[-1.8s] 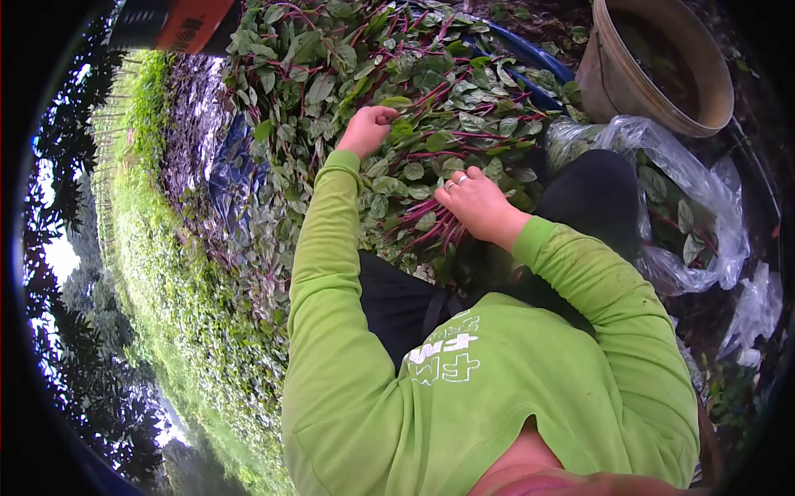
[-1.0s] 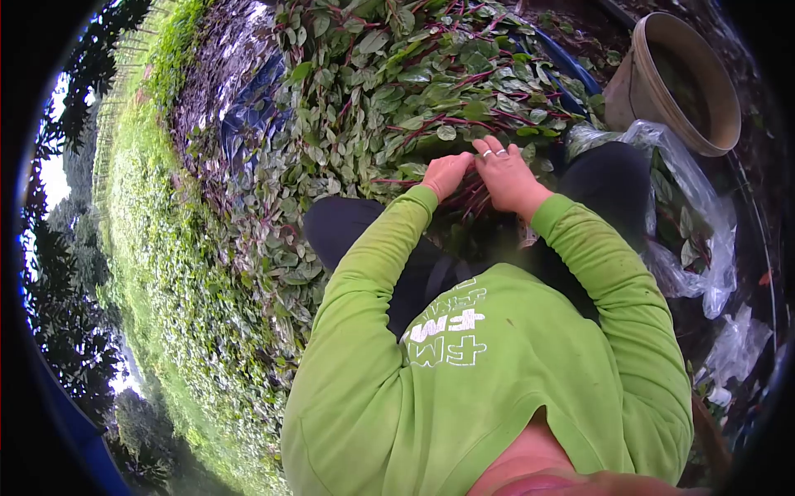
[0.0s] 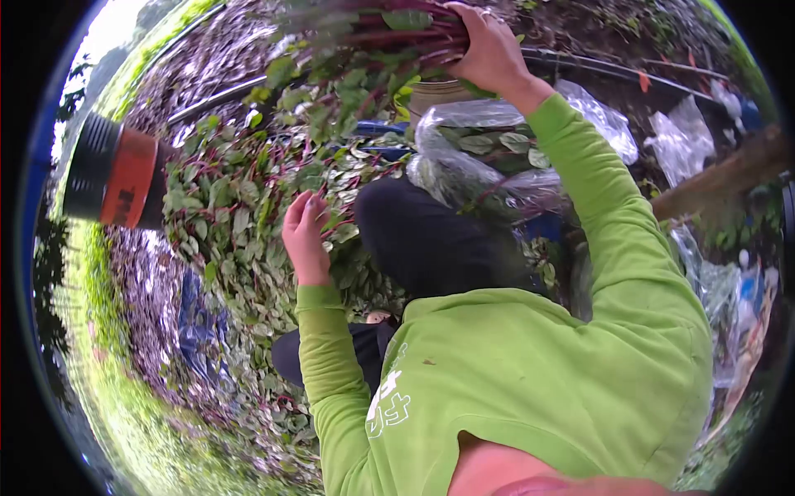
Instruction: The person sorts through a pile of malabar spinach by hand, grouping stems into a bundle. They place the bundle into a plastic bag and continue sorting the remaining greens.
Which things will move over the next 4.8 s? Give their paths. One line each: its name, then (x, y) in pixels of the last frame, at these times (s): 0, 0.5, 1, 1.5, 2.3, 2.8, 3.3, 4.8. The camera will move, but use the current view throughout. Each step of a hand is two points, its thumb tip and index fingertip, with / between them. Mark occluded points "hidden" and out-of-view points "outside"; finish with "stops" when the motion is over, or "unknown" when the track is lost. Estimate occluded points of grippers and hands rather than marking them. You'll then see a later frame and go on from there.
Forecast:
large bundle of red-stemmed spinach: (366, 50) (427, 76) (467, 70) (519, 57) (476, 83) (452, 179) (452, 141) (446, 167)
clear plastic bag of greens: (482, 155) (508, 179) (502, 167) (499, 155) (491, 177) (489, 179) (468, 198) (460, 169)
left hand: (311, 201)/(310, 192) (449, 159)/(450, 162) (488, 169)/(479, 169) (490, 181)/(488, 184) (436, 142)/(439, 142) (393, 156)/(391, 140) (387, 146)/(394, 149) (366, 126)/(379, 132)
right hand: (440, 54)/(455, 2) (515, 102)/(510, 50) (532, 101)/(538, 59) (557, 84)/(568, 53) (531, 139)/(546, 108) (532, 210)/(512, 179) (513, 181)/(519, 134) (520, 153)/(492, 140)

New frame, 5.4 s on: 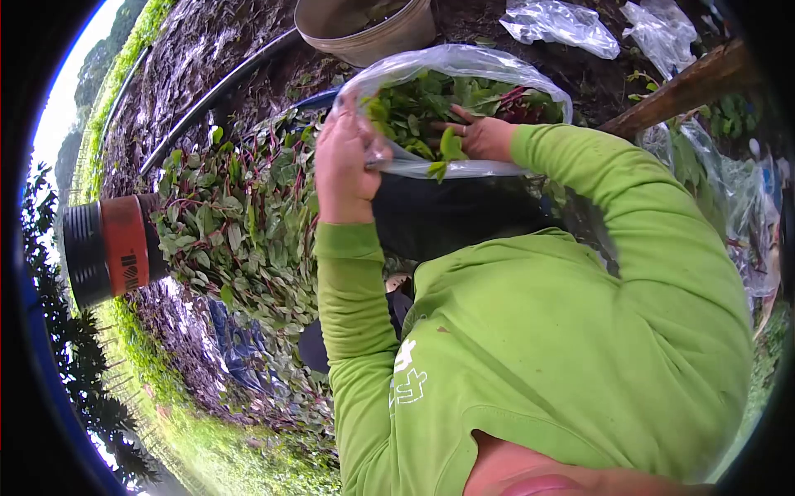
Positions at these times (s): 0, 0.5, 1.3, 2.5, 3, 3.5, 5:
large bundle of red-stemmed spinach: (441, 112) (441, 112) (484, 70) (498, 56) stops
clear plastic bag of greens: (450, 114) (442, 103) (487, 52) stops
small bundle of red-stemmed spinach: hidden hidden hidden (311, 213) (372, 237) (339, 218) (344, 232)
left hand: (347, 99)/(358, 88) (307, 95)/(324, 94) (329, 28)/(347, 26) (295, 252)/(298, 242) (342, 192)/(343, 186) (302, 216)/(306, 211) (307, 247)/(307, 239)
right hand: (468, 159)/(443, 157) (547, 67)/(567, 43) (600, 21)/(596, 26) (329, 204)/(315, 195) (373, 235)/(368, 231) (345, 209)/(340, 200) (353, 221)/(344, 218)

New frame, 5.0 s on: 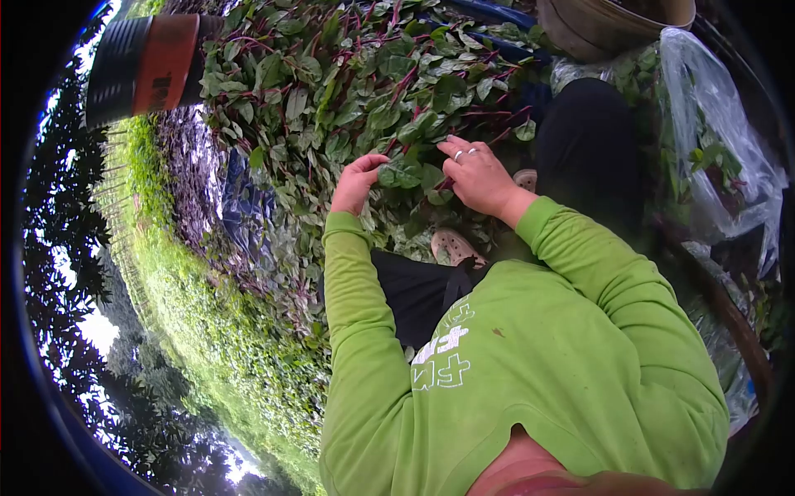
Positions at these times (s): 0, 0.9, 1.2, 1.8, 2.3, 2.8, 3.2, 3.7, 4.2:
small bundle of red-stemmed spinach: (441, 184) (433, 202) (452, 181) (445, 191) (434, 186) (439, 183) (432, 190) (426, 201) (436, 206)
left hand: (385, 169)/(389, 159) (348, 137)/(346, 132) (411, 84)/(405, 76) (370, 160)/(371, 151) (378, 178)/(378, 176) (389, 179)/(382, 176) (415, 188)/(409, 193) (382, 194)/(392, 173) (422, 188)/(417, 186)
right hand: (458, 178)/(450, 169) (444, 204)/(424, 186) (460, 185)/(452, 166) (457, 190)/(452, 182) (440, 176)/(442, 175) (449, 179)/(445, 174) (443, 190)/(439, 184) (438, 204)/(434, 200) (443, 202)/(441, 199)

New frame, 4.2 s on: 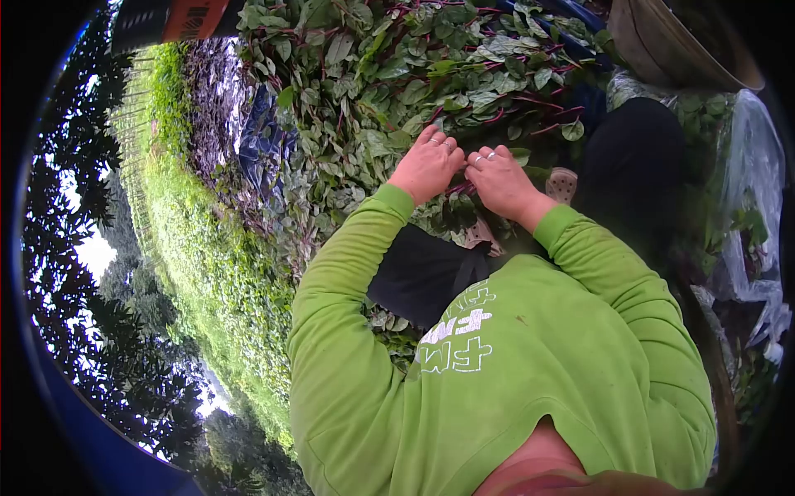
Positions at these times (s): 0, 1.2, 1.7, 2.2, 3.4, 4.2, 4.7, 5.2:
small bundle of red-stemmed spinach: (470, 184) (503, 176) (500, 170) (498, 160) (486, 172) (477, 170) (480, 168) (479, 181)
left hand: (458, 162)/(454, 159) (413, 99)/(416, 87) (465, 120)/(473, 113) (464, 103)/(470, 89) (423, 103)/(422, 95) (462, 151)/(465, 148) (424, 72)/(423, 68) (450, 163)/(461, 158)
right hand: (477, 182)/(476, 178) (518, 172)/(517, 166) (498, 159)/(495, 154) (502, 153)/(500, 149) (500, 158)/(494, 154) (489, 158)/(484, 152) (493, 159)/(488, 155) (491, 169)/(492, 166)

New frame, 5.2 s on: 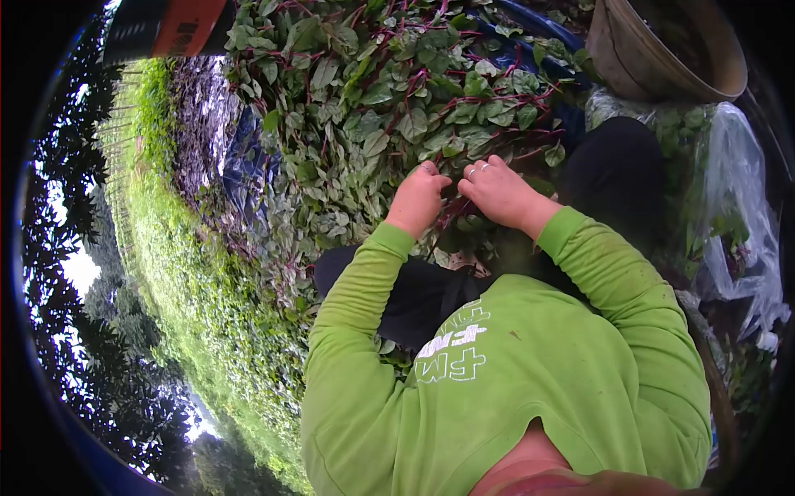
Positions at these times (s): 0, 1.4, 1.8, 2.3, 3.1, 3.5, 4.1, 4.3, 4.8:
small bundle of red-stemmed spinach: (462, 205) (460, 197) (465, 201) (461, 199) (461, 201) (460, 201) (460, 205) (466, 211) (481, 203)
single spinach sprig: hidden hidden hidden hidden (412, 160) (403, 158) (374, 167) (228, 243) hidden
left hand: (433, 188)/(443, 182) (409, 159)/(409, 145) (423, 173)/(426, 170) (400, 182)/(394, 158) (401, 162)/(397, 161) (397, 161)/(394, 161) (362, 168)/(367, 169) (266, 245)/(265, 242) (509, 101)/(509, 96)

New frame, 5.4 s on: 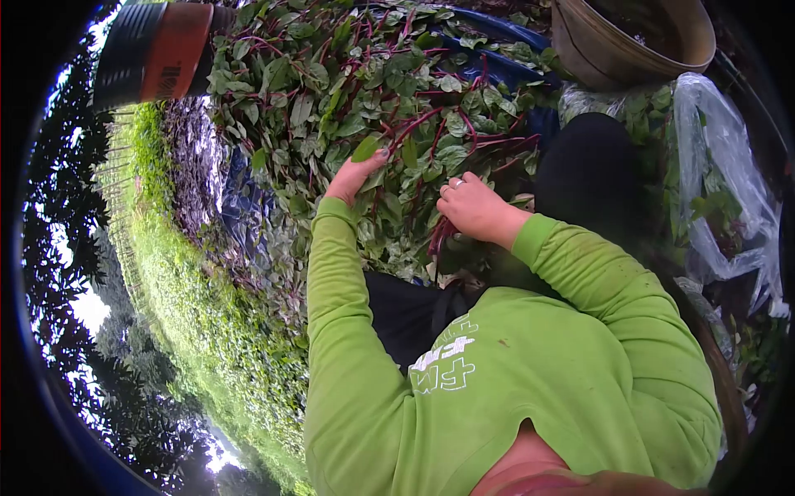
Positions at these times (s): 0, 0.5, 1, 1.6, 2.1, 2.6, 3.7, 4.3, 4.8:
small bundle of red-stemmed spinach: (447, 226) (437, 225) (444, 231) (447, 239) (448, 246) (447, 243) (443, 244) (439, 254) (432, 245)
left hand: (383, 154)/(384, 152) (363, 169)/(374, 163) (430, 214)/(430, 206) (432, 224)/(433, 213) (435, 233)/(441, 215) (430, 219)/(435, 207) (429, 216)/(433, 216) (354, 186)/(356, 179) (355, 191)/(353, 184)
right hand: (453, 213)/(451, 210) (438, 211)/(438, 206) (446, 220)/(441, 214) (464, 230)/(448, 227) (459, 240)/(449, 232) (461, 237)/(444, 231) (457, 235)/(440, 227) (447, 237)/(433, 236) (431, 230)/(428, 222)

